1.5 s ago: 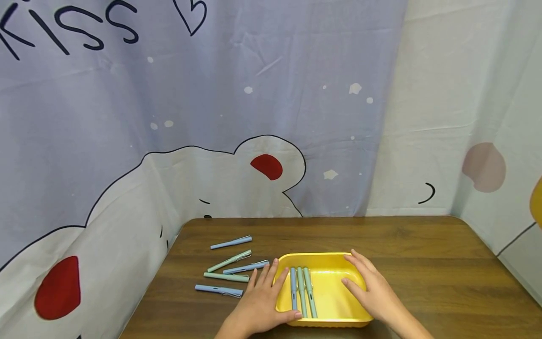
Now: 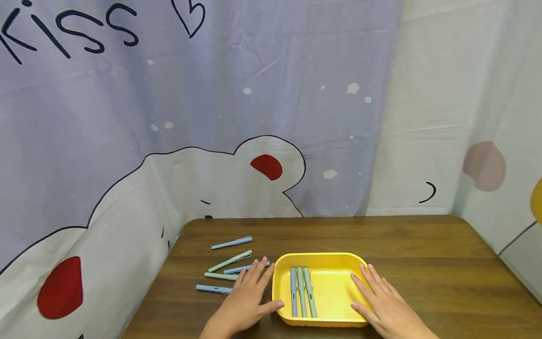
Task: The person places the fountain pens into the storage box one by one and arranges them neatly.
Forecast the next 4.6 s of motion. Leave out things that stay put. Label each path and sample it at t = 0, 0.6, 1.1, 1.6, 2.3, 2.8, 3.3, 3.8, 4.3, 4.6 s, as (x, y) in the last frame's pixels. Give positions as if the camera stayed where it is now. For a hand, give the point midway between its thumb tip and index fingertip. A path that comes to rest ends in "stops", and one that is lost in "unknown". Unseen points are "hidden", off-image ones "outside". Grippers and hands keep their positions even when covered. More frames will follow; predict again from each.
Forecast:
blue fountain pen: (219, 290) (219, 290) (219, 290) (219, 290) (220, 290) (220, 295) (229, 295) (239, 303) (254, 302) (266, 300)
left hand: (276, 280) (245, 287) (236, 296) (232, 296) (232, 292) (232, 294) (238, 292) (248, 284) (260, 278) (271, 280)

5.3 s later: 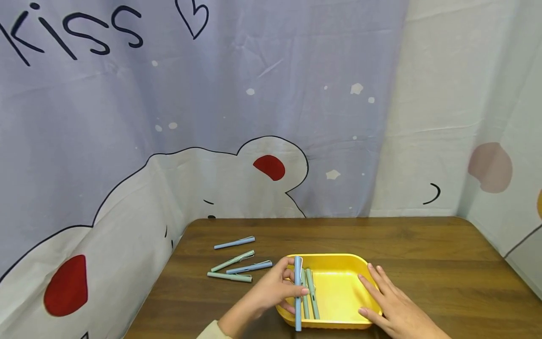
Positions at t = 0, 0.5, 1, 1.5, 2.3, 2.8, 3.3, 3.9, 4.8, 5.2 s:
blue fountain pen: (298, 294) (313, 288) (324, 287) (331, 288) (341, 288) (350, 288) (354, 290) stops
left hand: (302, 274) (316, 270) (325, 272) (333, 273) (340, 275) (349, 277) (352, 279) (355, 289) (349, 286) (346, 282)

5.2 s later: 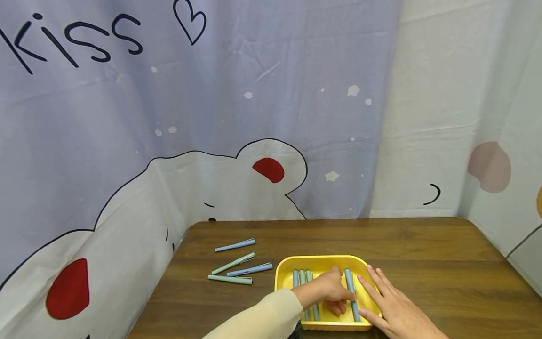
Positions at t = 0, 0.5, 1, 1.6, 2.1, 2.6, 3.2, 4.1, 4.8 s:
green fountain pen: (230, 279) (230, 279) (230, 279) (230, 279) (230, 279) (230, 279) (230, 279) (230, 280) (228, 290)
left hand: (346, 284) (341, 273) (329, 266) (291, 262) (254, 268) (237, 276) (235, 282) (237, 283) (235, 287)

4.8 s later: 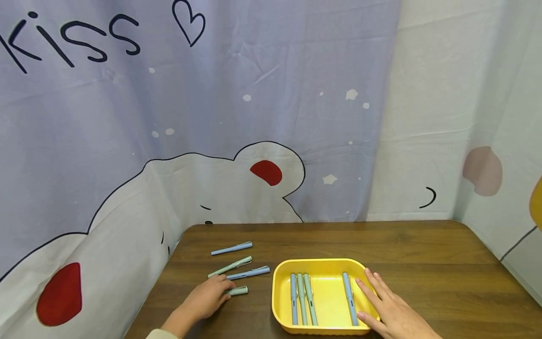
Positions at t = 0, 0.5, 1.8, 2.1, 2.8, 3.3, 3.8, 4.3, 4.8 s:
green fountain pen: (225, 294) (227, 286) (254, 284) (263, 279) (292, 278) (312, 280) (324, 281) (333, 289) (337, 293)
left hand: (232, 291) (231, 280) (257, 264) (264, 258) (290, 258) (309, 261) (321, 263) (330, 271) (333, 275)

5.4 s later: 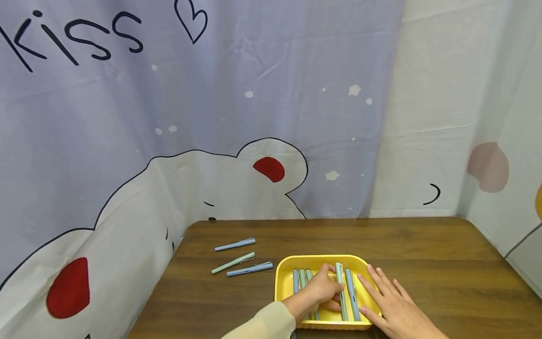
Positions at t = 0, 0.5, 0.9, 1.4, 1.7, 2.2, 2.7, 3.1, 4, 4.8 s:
left hand: (338, 277) (339, 280) (338, 280) (335, 280) (332, 279) (287, 259) (269, 263) (264, 267) (262, 266) (254, 257)

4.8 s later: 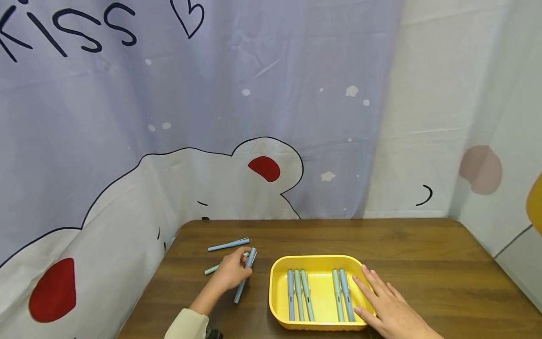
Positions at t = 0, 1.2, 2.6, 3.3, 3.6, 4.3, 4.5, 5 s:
blue fountain pen: (245, 276) (260, 272) (296, 271) (312, 274) (317, 275) (324, 284) (324, 287) (328, 290)
left hand: (248, 258) (260, 256) (292, 251) (309, 255) (313, 256) (321, 265) (322, 268) (325, 272)

